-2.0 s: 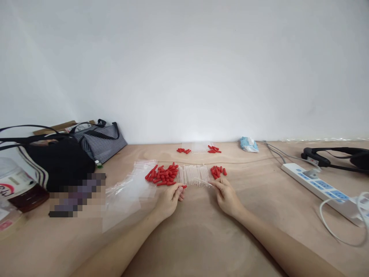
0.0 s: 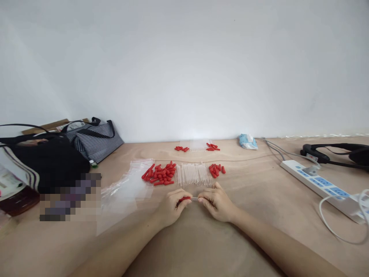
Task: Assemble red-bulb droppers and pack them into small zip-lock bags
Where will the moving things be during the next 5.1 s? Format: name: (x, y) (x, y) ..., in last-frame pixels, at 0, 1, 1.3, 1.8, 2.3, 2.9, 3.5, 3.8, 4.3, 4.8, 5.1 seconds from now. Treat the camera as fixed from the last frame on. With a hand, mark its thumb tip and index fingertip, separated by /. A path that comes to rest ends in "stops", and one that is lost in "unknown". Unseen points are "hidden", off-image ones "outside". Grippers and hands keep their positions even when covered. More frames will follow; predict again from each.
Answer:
red rubber bulb: (186, 199) (226, 165) stops
clear glass dropper tube: (196, 199) hidden hidden (231, 176) stops
red rubber bulb: hidden hidden hidden hidden (170, 172) (182, 200) (183, 194) (185, 196) (186, 200) stops
clear glass dropper tube: hidden hidden hidden hidden (207, 174) (199, 198) (196, 194) (196, 196) (196, 199) stops
left hand: (190, 199)/(193, 201) (174, 185)/(174, 184) (169, 180)/(169, 178) (171, 174)/(171, 172) (174, 170)/(175, 170) (182, 205)/(184, 192) (186, 196)/(187, 196) (187, 197)/(191, 196) (188, 200)/(191, 202) (190, 202)/(192, 206) (190, 203)/(194, 205)
right hand: (200, 200)/(198, 204) (217, 173)/(219, 175) (207, 175)/(211, 179) (209, 176)/(210, 181) (211, 174)/(212, 178) (206, 202)/(207, 192) (202, 194)/(203, 196) (200, 197)/(200, 200) (201, 199)/(199, 203) (200, 201)/(198, 205) (198, 202)/(196, 206)

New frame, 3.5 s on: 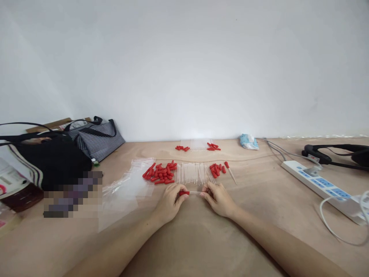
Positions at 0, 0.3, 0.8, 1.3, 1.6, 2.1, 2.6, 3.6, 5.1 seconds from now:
red rubber bulb: (184, 193) (185, 195) (186, 199) (187, 201) (188, 201) (212, 178) (227, 164) stops
clear glass dropper tube: (196, 193) (196, 195) (196, 198) (196, 201) (194, 200) hidden hidden (233, 176) (233, 176)
left hand: (186, 195)/(187, 195) (187, 196)/(191, 195) (189, 199)/(192, 201) (190, 201)/(193, 205) (190, 202)/(194, 204) (181, 196)/(184, 189) (182, 196)/(184, 192) (197, 169)/(195, 167) (186, 197)/(193, 195)
right hand: (202, 193)/(203, 196) (201, 196)/(200, 200) (201, 199)/(199, 202) (200, 200)/(198, 204) (198, 201)/(196, 206) (231, 170)/(231, 170) (226, 172)/(226, 172) (212, 199)/(208, 197) (201, 196)/(198, 199)

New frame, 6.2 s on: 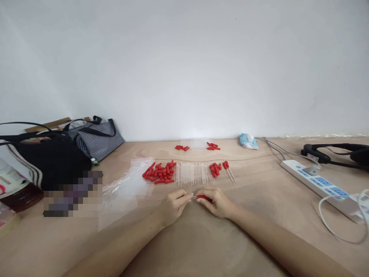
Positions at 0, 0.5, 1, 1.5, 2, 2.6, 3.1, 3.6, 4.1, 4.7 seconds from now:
red rubber bulb: (202, 198) (202, 181) (222, 162) (221, 163) stops
clear glass dropper tube: (193, 198) (193, 191) (206, 185) (217, 179) (226, 175) stops
red rubber bulb: hidden hidden hidden hidden (210, 189) (208, 196) (202, 188) (200, 194) (200, 197) (202, 198)
clear glass dropper tube: hidden hidden hidden hidden hidden hidden (187, 191) (190, 194) (192, 197) (193, 199)
left hand: (189, 200)/(196, 197) (194, 195)/(191, 190) (187, 194)/(188, 195) (182, 186)/(180, 187) (195, 174)/(191, 172) (197, 168)/(195, 170) (182, 194)/(188, 193) (184, 195)/(190, 194) (186, 198)/(192, 195) (187, 199)/(193, 197)
right hand: (198, 201)/(196, 203) (197, 186)/(197, 190) (224, 167)/(225, 167) (223, 168)/(220, 168) (218, 193)/(212, 194) (209, 198)/(207, 197) (203, 192)/(201, 191) (199, 197)/(197, 197) (199, 198)/(195, 200) (198, 202)/(195, 203)

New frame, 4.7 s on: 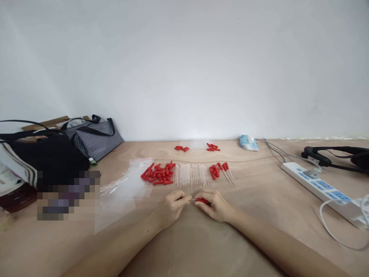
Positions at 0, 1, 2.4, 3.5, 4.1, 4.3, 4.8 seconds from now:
red rubber bulb: (202, 201) (221, 159) hidden hidden hidden hidden hidden
clear glass dropper tube: (192, 201) (221, 175) hidden hidden hidden hidden hidden
red rubber bulb: hidden hidden (220, 172) (200, 194) (201, 193) (202, 195) (204, 198)
left hand: (187, 201)/(193, 200) (188, 197)/(189, 196) (191, 171)/(188, 170) (182, 195)/(187, 195) (184, 197)/(190, 194) (183, 197)/(190, 194) (186, 200)/(191, 198)
right hand: (197, 204)/(195, 205) (217, 164)/(215, 166) (218, 172)/(218, 171) (200, 196)/(196, 197) (200, 197)/(198, 199) (200, 197)/(197, 198) (200, 200)/(198, 200)

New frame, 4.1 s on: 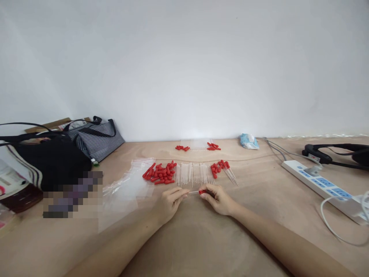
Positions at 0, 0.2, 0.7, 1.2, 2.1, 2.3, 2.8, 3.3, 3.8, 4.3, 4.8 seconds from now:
red rubber bulb: (202, 192) (203, 193) (205, 196) (204, 198) (217, 159) (230, 160) hidden hidden hidden hidden hidden
clear glass dropper tube: (193, 192) (193, 193) (194, 197) (194, 198) (218, 177) (233, 176) hidden hidden hidden hidden hidden
red rubber bulb: hidden hidden hidden hidden hidden hidden hidden (220, 168) (205, 187) (203, 194) (203, 198)
left hand: (185, 195)/(191, 193) (185, 196)/(191, 193) (188, 199)/(192, 196) (189, 199)/(194, 198) (193, 196)/(193, 189) (187, 190)/(189, 187) (192, 174)/(189, 170) (191, 168)/(188, 169) (181, 194)/(186, 189) (184, 196)/(190, 194) (184, 198)/(192, 198)
right hand: (201, 196)/(199, 197) (201, 195)/(199, 196) (201, 199)/(200, 199) (199, 200)/(197, 199) (214, 167)/(212, 168) (227, 164)/(229, 163) (221, 170)/(218, 169) (221, 169)/(217, 167) (203, 191)/(202, 183) (199, 197)/(197, 197) (200, 201)/(198, 203)

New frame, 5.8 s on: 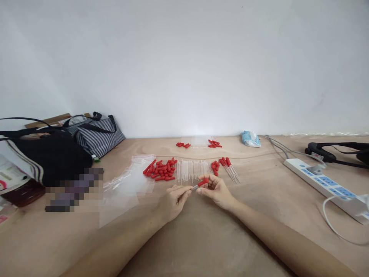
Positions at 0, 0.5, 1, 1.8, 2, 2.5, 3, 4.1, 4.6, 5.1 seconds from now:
red rubber bulb: (203, 182) (224, 155) hidden hidden hidden hidden hidden hidden hidden hidden
clear glass dropper tube: (194, 189) (224, 172) hidden hidden hidden hidden hidden hidden hidden hidden
red rubber bulb: hidden hidden hidden (208, 188) (207, 187) (205, 186) (203, 191) (204, 191) (217, 157) (221, 160)
clear glass dropper tube: hidden hidden hidden hidden hidden (193, 188) (194, 191) (194, 192) (215, 174) hidden
left hand: (189, 193)/(194, 190) (188, 192)/(189, 190) (187, 193)/(188, 193) (190, 168)/(187, 167) (191, 168)/(188, 167) (184, 189)/(189, 186) (182, 193)/(191, 190) (187, 194)/(194, 192) (190, 192)/(187, 180) (188, 193)/(189, 187)
right hand: (198, 191)/(197, 183) (219, 160)/(221, 158) (221, 164)/(220, 161) (209, 194)/(207, 189) (207, 194)/(209, 195) (204, 189)/(201, 187) (201, 194)/(199, 196) (198, 194)/(198, 192) (213, 165)/(211, 165) (221, 163)/(224, 161)

